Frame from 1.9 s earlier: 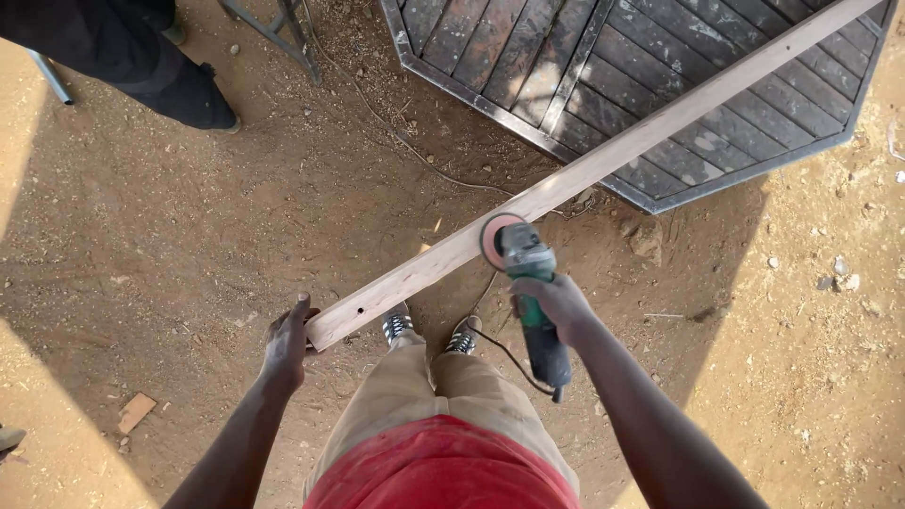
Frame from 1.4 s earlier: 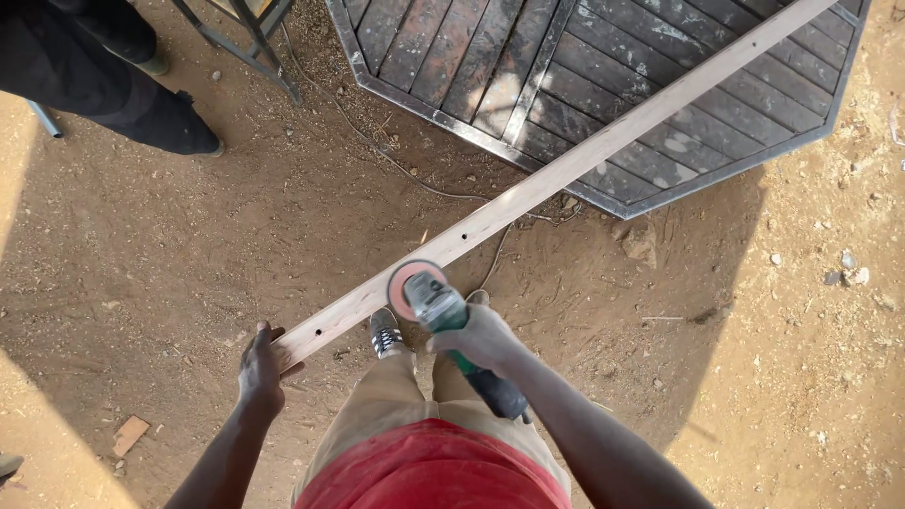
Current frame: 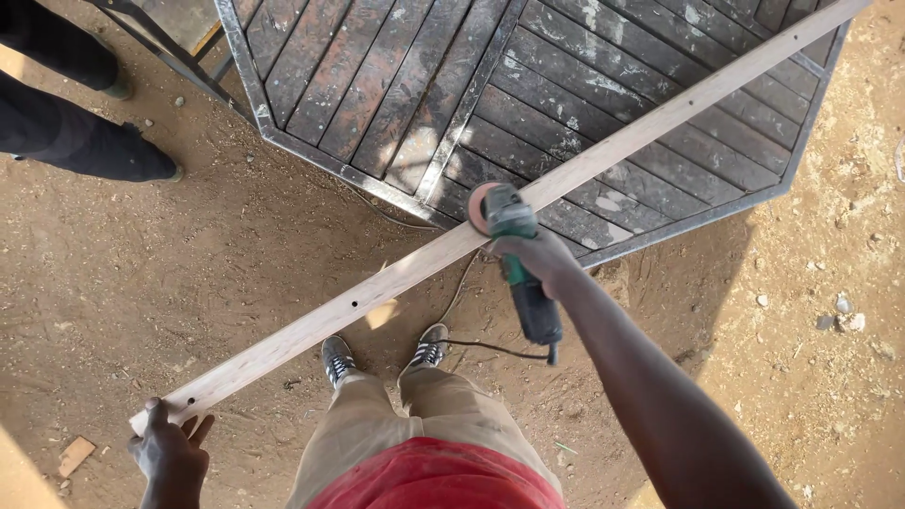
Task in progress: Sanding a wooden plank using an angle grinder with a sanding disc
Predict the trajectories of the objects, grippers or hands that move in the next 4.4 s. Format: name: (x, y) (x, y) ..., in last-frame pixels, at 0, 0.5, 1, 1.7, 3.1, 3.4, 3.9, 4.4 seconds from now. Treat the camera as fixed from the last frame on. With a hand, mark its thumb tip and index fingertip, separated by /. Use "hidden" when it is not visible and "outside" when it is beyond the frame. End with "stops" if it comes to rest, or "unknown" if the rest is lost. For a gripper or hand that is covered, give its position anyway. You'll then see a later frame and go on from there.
green angle grinder with sanding disc: (519, 257) (436, 340) (583, 251) (449, 328) (283, 432) (407, 343) (274, 451) (304, 433)
long pale wooden plank with holes: (520, 206) (517, 206) (518, 203) (523, 198) (475, 233) (470, 234) (470, 235) (422, 260)
left hand: (153, 398)/(149, 425) (147, 394)/(145, 424) (150, 395)/(150, 423) (152, 393)/(154, 422) (124, 411)/(158, 409) (125, 411)/(164, 403) (142, 400)/(171, 400) (90, 388)/(175, 395)
right hand: (490, 254)/(497, 247) (407, 355)/(423, 350) (559, 243)/(568, 235) (426, 343)/(434, 335) (249, 449)/(262, 436) (380, 333)/(396, 326) (242, 470)/(263, 461) (273, 447)/(294, 435)

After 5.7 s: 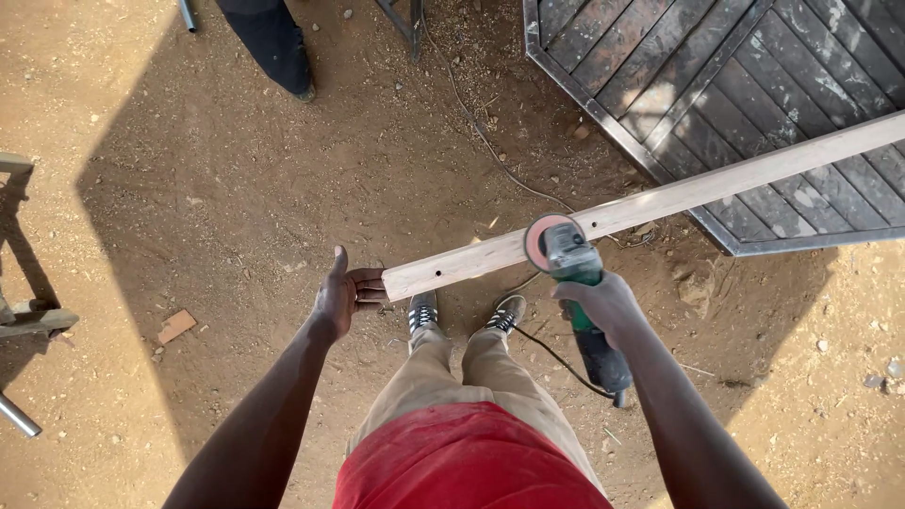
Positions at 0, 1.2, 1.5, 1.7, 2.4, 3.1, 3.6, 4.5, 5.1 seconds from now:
green angle grinder with sanding disc: (581, 297) (617, 295) (716, 269) (797, 247) (864, 202) (869, 191) (805, 206) (886, 192) (894, 177)
long pale wooden plank with holes: (707, 187) (737, 175) (757, 174) (764, 176) (744, 173) (715, 181) (791, 158) (756, 169) (713, 180)
left hand: (336, 247)/(387, 274) (388, 247)/(359, 262) (508, 238)/(468, 230) (545, 239)/(499, 222) (605, 244)/(602, 192) (607, 235)/(587, 205) (689, 196)/(644, 156) (629, 235)/(613, 185) (575, 248)/(562, 203)
right hand: (549, 296)/(563, 292) (607, 316)/(617, 292) (687, 269)/(699, 268) (774, 237)/(782, 242) (833, 190)/(840, 196) (846, 187)/(843, 193) (787, 215)/(782, 211) (859, 182)/(860, 181) (871, 161)/(875, 162)

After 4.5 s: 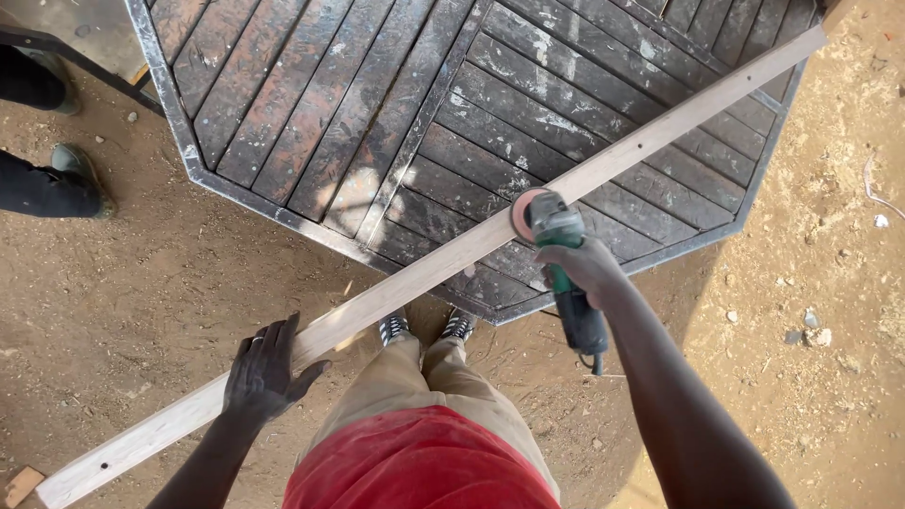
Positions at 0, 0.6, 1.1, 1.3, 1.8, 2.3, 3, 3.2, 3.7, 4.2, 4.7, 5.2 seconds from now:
green angle grinder with sanding disc: (564, 267) (571, 248) (436, 354) (503, 316) (518, 307) (660, 206) (684, 195) (641, 225) (649, 221) (640, 230) (667, 216) (709, 165)
long pale wooden plank with holes: (467, 249) (465, 248) (471, 248) (469, 248) (465, 251) (486, 236) (479, 242) (467, 247) (465, 247) (461, 250) (473, 243) (478, 244)
left hand: (325, 363)/(295, 314) (310, 368)/(286, 323) (311, 368)/(289, 331) (308, 369)/(288, 334) (312, 364)/(288, 325) (421, 313)/(394, 255) (462, 278)/(422, 219) (465, 274)/(423, 219) (463, 276)/(422, 220) (467, 277)/(423, 221) (500, 260)/(471, 189) (533, 231)/(507, 168)
right hand: (536, 262)/(542, 257) (544, 236)/(554, 233) (418, 380)/(436, 354) (478, 333)/(487, 319) (490, 319)/(498, 313) (635, 188)/(637, 195) (654, 174)/(656, 187) (616, 225)/(620, 224) (625, 204)/(627, 211) (613, 226)/(611, 230) (639, 215)/(643, 215) (683, 148)/(684, 157)

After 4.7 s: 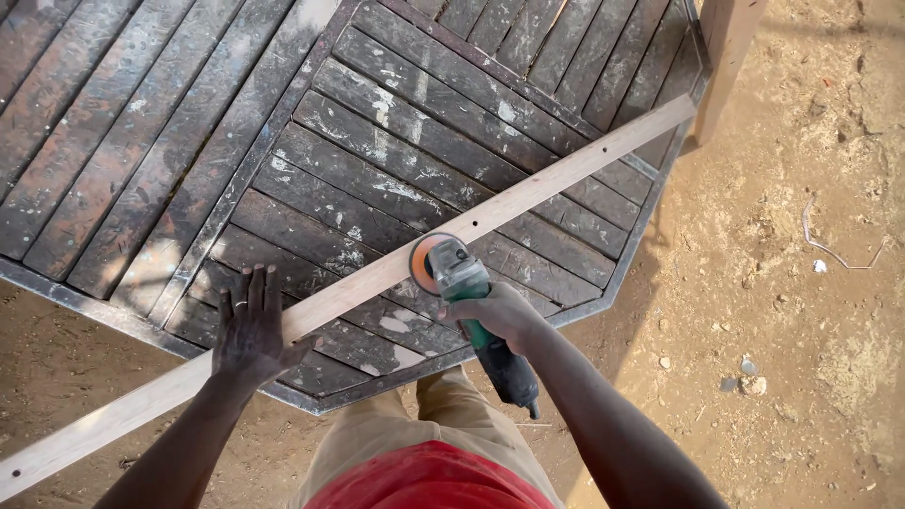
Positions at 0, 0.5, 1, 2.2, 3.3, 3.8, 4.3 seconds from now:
green angle grinder with sanding disc: (475, 314) (539, 252) (590, 228) (591, 228) (660, 172) (683, 161) (664, 181)
long pale wooden plank with holes: (276, 329) (278, 332) (281, 334) (338, 294) (391, 267) (398, 255) (397, 257)
left hand: (316, 346)/(274, 270) (359, 312)/(325, 244) (355, 314)/(328, 244) (447, 264)/(417, 195) stops
right hand: (439, 314)/(454, 310) (509, 233)/(518, 240) (566, 206)/(572, 216) (561, 228)/(569, 231) (630, 169)/(639, 167) (663, 142)/(666, 147) (640, 175)/(643, 177)

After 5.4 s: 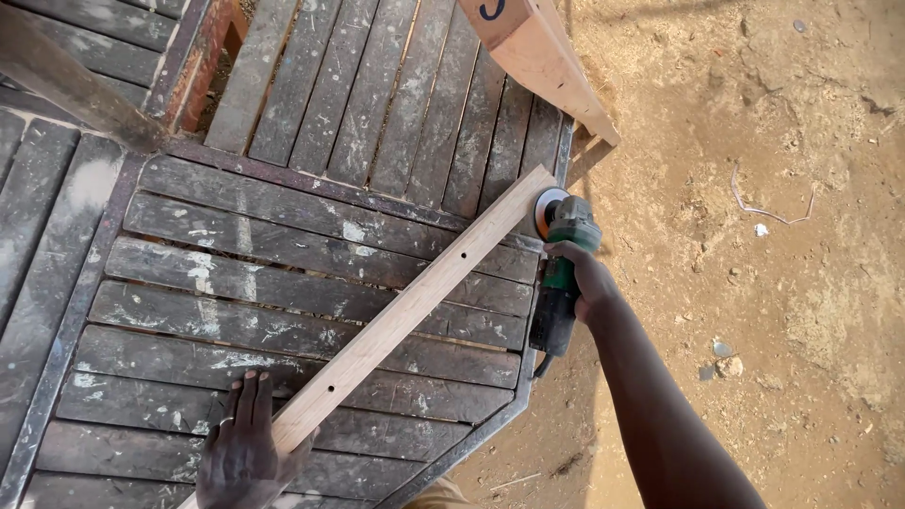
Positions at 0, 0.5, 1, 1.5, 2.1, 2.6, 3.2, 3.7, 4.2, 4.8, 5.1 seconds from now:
green angle grinder with sanding disc: (561, 269) (529, 301) (538, 293) (443, 371) outside outside outside outside outside outside outside
long pale wooden plank with holes: (262, 455) (269, 453) (250, 467) outside outside outside outside outside outside outside outside
left hand: (315, 431)/(262, 374) (315, 437)/(261, 374) (276, 425)/(285, 398) (268, 428)/(284, 402) outside unknown
right hand: (547, 251)/(548, 252) (515, 288)/(515, 285) (533, 276)/(530, 275) (426, 366)/(426, 364) outside outside outside outside outside outside outside

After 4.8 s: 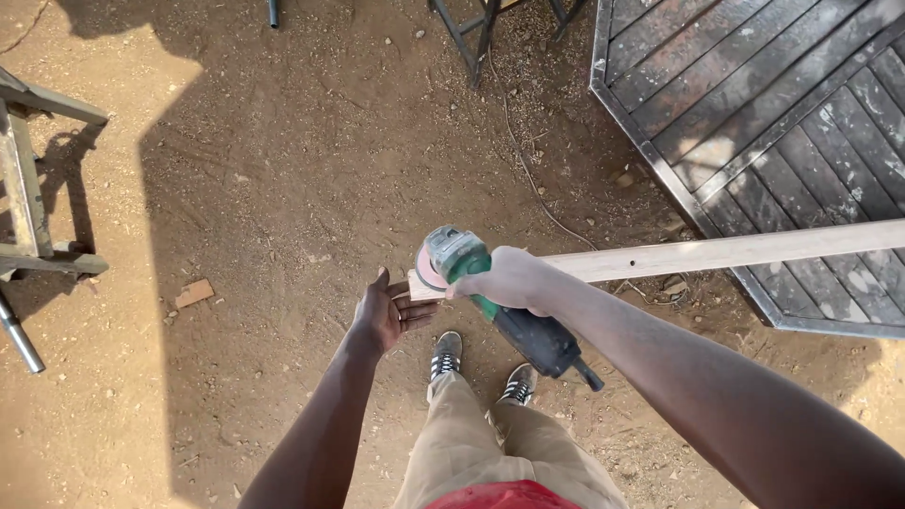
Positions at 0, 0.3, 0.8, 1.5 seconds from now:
green angle grinder with sanding disc: (492, 298) (564, 281) (891, 254) outside
long pale wooden plank with holes: (735, 252) (785, 245) outside outside
left hand: (385, 268)/(421, 284) (389, 263)/(417, 282) (436, 271)/(438, 286) (664, 254)/(652, 254)
right hand: (456, 296)/(483, 297) (519, 285)/(552, 285) (836, 244)/(854, 254) outside

